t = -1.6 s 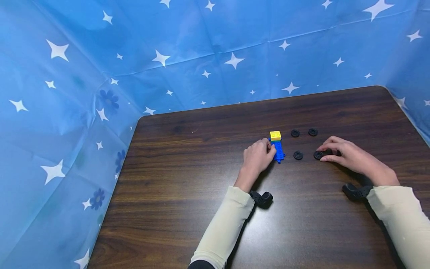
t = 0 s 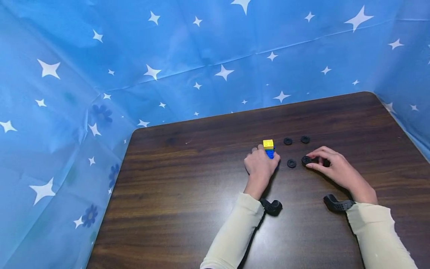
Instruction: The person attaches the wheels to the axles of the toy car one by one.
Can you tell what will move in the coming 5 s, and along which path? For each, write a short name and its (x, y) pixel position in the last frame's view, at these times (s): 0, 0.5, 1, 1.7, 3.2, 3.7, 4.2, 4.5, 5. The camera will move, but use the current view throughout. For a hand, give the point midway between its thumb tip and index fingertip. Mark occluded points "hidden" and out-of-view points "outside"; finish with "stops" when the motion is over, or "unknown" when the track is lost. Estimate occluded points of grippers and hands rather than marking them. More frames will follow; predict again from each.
black toy wheel: (306, 161) (306, 159) (300, 158) (291, 160) (286, 160) (284, 162) (283, 164) stops
right hand: (296, 159) (296, 159) (290, 158) (283, 159) (278, 160) (276, 161) (275, 164) stops

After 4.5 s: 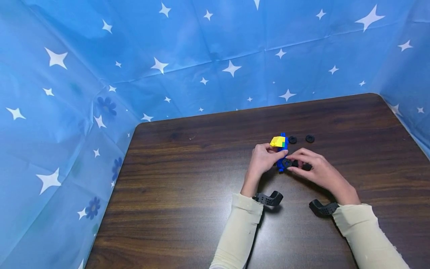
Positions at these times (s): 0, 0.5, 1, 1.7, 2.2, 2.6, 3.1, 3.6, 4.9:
right hand: (279, 163) (279, 164) (279, 162) (280, 163) (279, 162) (279, 161) (286, 157) (290, 156) (284, 160)

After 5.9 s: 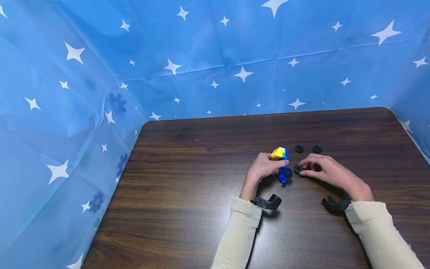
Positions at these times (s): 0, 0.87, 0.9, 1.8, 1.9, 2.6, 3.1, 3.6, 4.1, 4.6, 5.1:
black toy wheel: (298, 170) (296, 159) (296, 159) (295, 156) (295, 156) (294, 158) (293, 158) (293, 159) (293, 160) (294, 160) (295, 157)
right hand: (289, 167) (287, 159) (287, 159) (288, 156) (287, 156) (286, 157) (286, 157) (285, 159) (286, 160) (286, 158) (286, 156)

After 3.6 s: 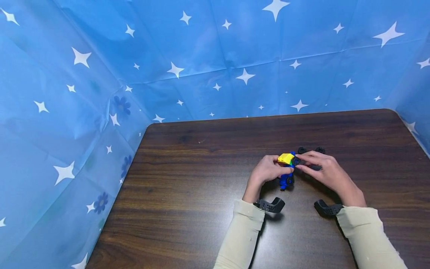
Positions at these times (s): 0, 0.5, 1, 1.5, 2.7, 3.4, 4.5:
blue and yellow toy car: (287, 168) (286, 169) (289, 170) (289, 168) (294, 169) (294, 168) (278, 161)
left hand: (279, 166) (278, 167) (281, 168) (278, 160) (284, 168) (286, 164) (269, 155)
right hand: (288, 161) (288, 161) (288, 160) (288, 158) (289, 165) (289, 166) (306, 165)

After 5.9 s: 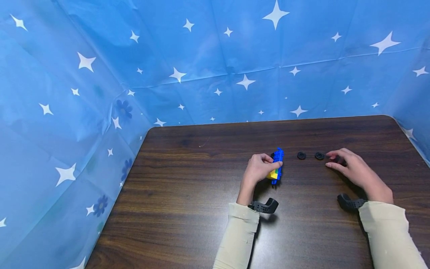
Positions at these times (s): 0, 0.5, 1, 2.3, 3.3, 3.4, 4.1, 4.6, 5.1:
black toy wheel: (320, 155) (320, 155) (320, 156) (316, 157) (305, 164) (303, 164) (293, 168) (290, 170) (287, 171)
right hand: (313, 157) (310, 154) (308, 154) (306, 156) (295, 163) (293, 164) (285, 168) (281, 169) (279, 170)

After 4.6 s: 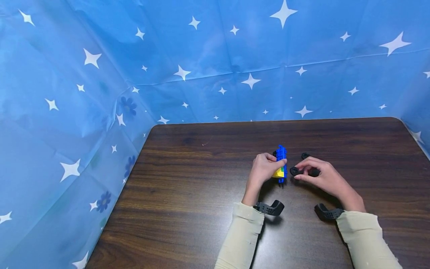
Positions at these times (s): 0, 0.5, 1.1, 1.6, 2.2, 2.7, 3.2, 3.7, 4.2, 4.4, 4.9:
black toy wheel: (294, 171) (291, 172) (289, 173) (288, 173) (287, 171) (286, 173) (286, 171) stops
right hand: (285, 170) (283, 171) (281, 172) (280, 172) (279, 171) (278, 171) (279, 171) (275, 170) (274, 173) (274, 171) (275, 169)

